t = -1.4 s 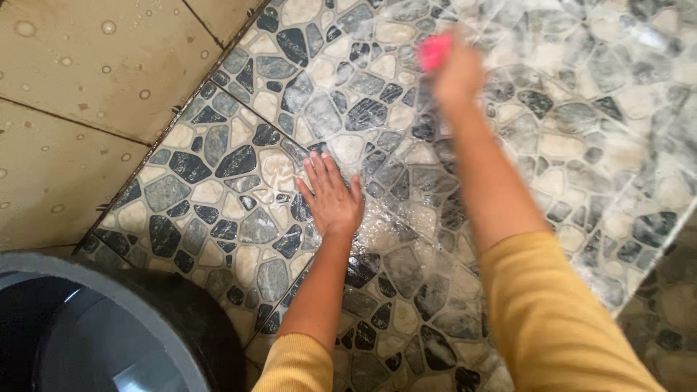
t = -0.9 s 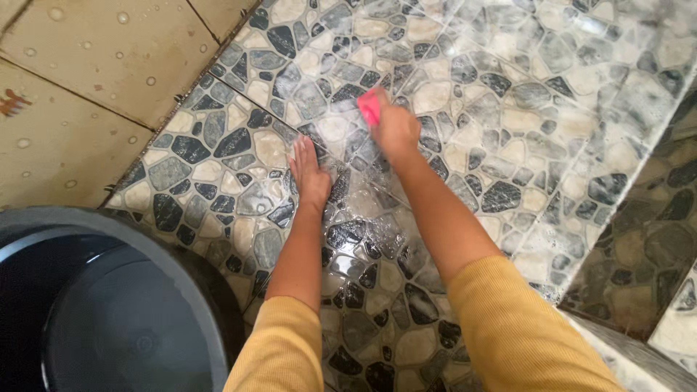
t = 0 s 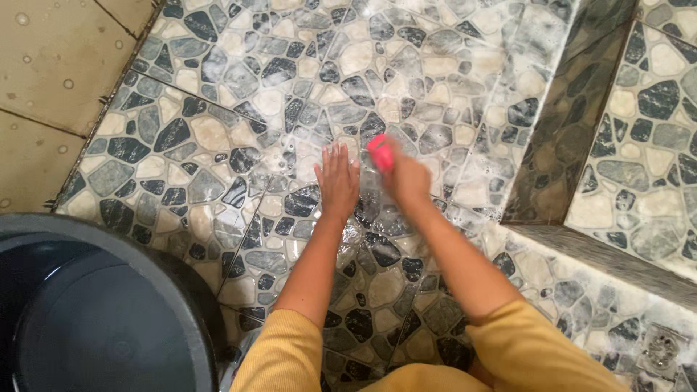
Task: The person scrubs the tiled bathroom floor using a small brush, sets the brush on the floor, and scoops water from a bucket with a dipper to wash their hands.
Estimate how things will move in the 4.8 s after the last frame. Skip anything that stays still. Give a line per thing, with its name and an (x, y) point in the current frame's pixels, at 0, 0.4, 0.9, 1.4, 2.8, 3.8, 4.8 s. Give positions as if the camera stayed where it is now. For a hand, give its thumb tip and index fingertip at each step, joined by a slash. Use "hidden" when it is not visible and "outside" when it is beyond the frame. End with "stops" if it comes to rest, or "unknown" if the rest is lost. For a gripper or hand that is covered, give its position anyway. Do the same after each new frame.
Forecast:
small pink scrub brush: (380, 152) (497, 135) (451, 112) (381, 162) outside stops
left hand: (357, 163)/(342, 144) (368, 168)/(350, 144) (362, 173)/(349, 145) (350, 168)/(341, 147) (277, 93)/(261, 56) (251, 55)/outside (214, 385)/(255, 361)
right hand: (389, 161)/(400, 135) (466, 150)/(493, 126) (436, 139)/(452, 108) (379, 168)/(393, 135) (281, 91)/(288, 53) (259, 58)/outside outside

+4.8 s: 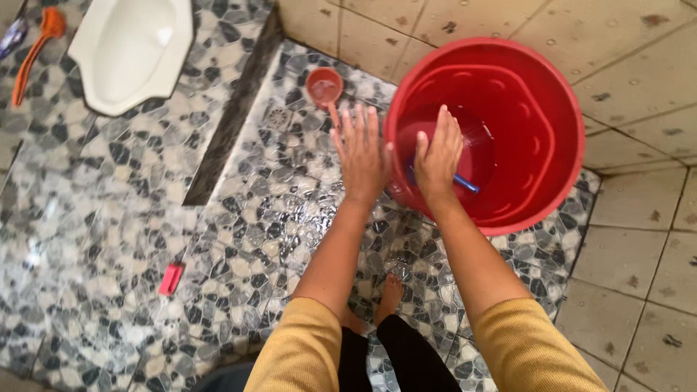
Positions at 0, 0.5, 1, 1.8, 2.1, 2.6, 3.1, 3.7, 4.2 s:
blue plastic water dipper: (418, 171) (418, 171) (431, 189) (439, 131) (455, 88) (311, 22) (241, 44) (156, 16) outside
left hand: (390, 144)/(371, 108) (449, 146)/(443, 117) (443, 118)/(435, 91) (426, 99)/(420, 88) (366, 109)/(374, 125) (263, 98)/(282, 99) (232, 101)/(242, 101) (193, 106)/(202, 103) (178, 47)/(194, 70)
right hand: (421, 134)/(445, 107) (460, 153)/(470, 143) (434, 152)/(436, 155) (442, 152)/(449, 164) (465, 117)/(477, 121) (336, 56)/(354, 40) (273, 70)/(291, 59) (170, 58)/(168, 61) (224, 28)/(228, 25)

